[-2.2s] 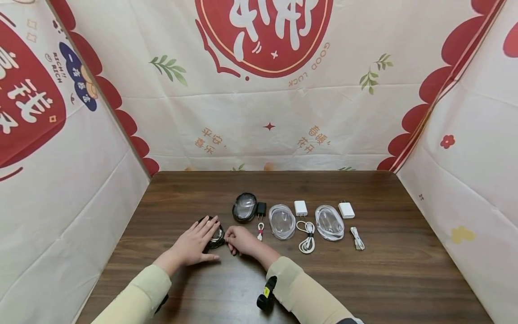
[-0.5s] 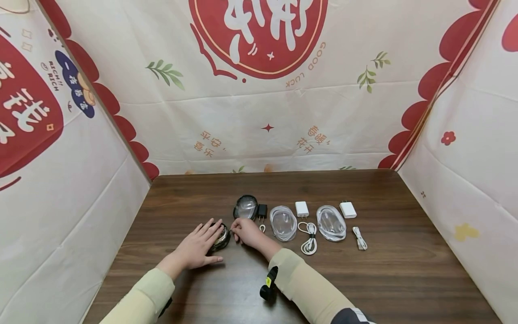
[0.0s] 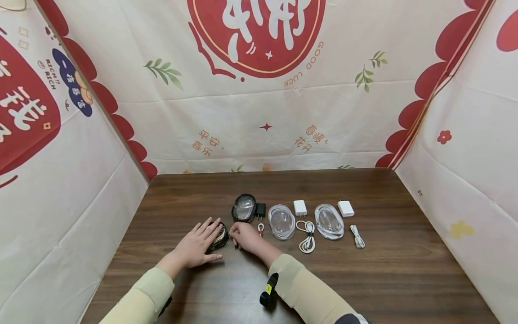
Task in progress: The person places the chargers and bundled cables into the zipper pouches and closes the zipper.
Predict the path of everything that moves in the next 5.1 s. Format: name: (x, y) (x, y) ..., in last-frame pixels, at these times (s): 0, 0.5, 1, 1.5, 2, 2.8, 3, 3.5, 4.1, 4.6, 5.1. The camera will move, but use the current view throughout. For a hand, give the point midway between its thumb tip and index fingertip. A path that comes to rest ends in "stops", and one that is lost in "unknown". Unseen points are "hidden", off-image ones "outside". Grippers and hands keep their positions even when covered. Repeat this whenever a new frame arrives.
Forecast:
black zipper pouch with clear window: (215, 235) (214, 234) (214, 234) (215, 234) (215, 233) (214, 233) (213, 229) (212, 219) (210, 210) stops
left hand: (230, 241) (231, 240) (232, 239) (233, 238) (232, 238) (215, 236) (215, 234) (217, 224) (217, 215) (226, 207) (252, 214)
right hand: (238, 235) (235, 241) (235, 242) (234, 241) (235, 240) (250, 235) (258, 232) (267, 231) (274, 231) (276, 226) (271, 221)

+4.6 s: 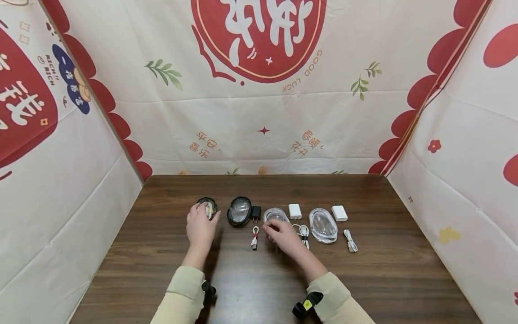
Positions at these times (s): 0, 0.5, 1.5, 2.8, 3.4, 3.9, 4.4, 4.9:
black zipper pouch with clear window: (239, 212) (239, 211) (237, 212) (235, 222) (234, 224) (233, 225) (233, 225) (234, 230)
white cable with red tie: (255, 237) (255, 237) (255, 237) (255, 237) (254, 234) (249, 236) (253, 226) (239, 228)
left hand: (222, 208) (248, 216) (241, 214) (232, 215) (230, 216) (228, 218) stops
right hand: (271, 228) (266, 224) (262, 228) (254, 230) (260, 241) (264, 246) (266, 233) (255, 228)

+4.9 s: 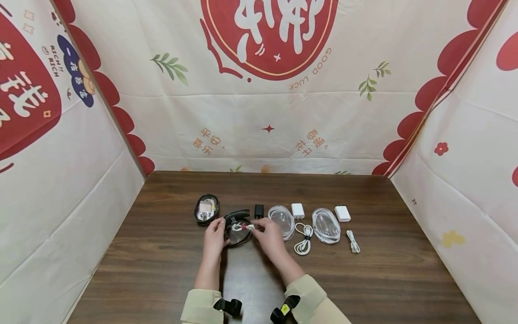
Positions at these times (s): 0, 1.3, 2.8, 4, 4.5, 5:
black charger: (259, 211) (259, 211) (259, 212) (247, 230) stops
right hand: (259, 227) (255, 222) (265, 211) (253, 230) (251, 230) (261, 217)

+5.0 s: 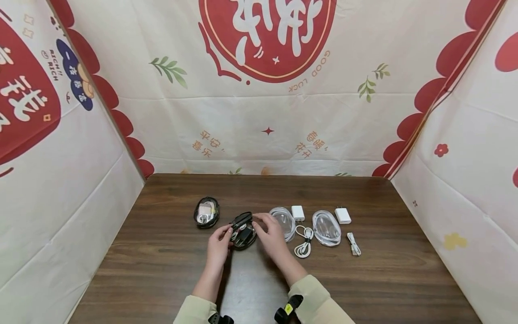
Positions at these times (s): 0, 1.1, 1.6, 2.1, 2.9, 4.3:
left hand: (240, 227) (241, 231) (233, 224) (235, 223) (237, 222) (250, 240)
right hand: (260, 219) (259, 223) (260, 228) stops

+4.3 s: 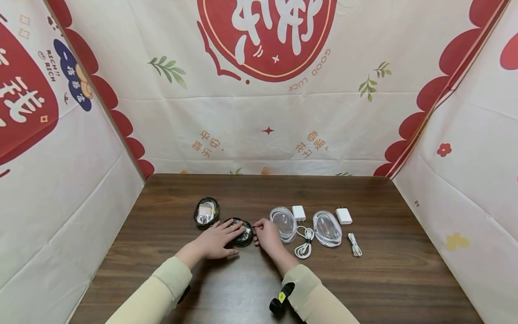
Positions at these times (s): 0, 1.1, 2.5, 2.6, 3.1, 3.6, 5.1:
right hand: (262, 228) (263, 236) (263, 231) (263, 230) (263, 227) (264, 230) (263, 238)

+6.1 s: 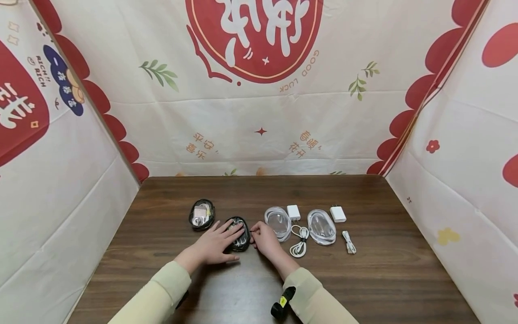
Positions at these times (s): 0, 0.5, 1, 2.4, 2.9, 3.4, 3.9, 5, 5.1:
right hand: (260, 232) (261, 234) (259, 242) (259, 230) (261, 234) (259, 240) (256, 244) (261, 231) (261, 231)

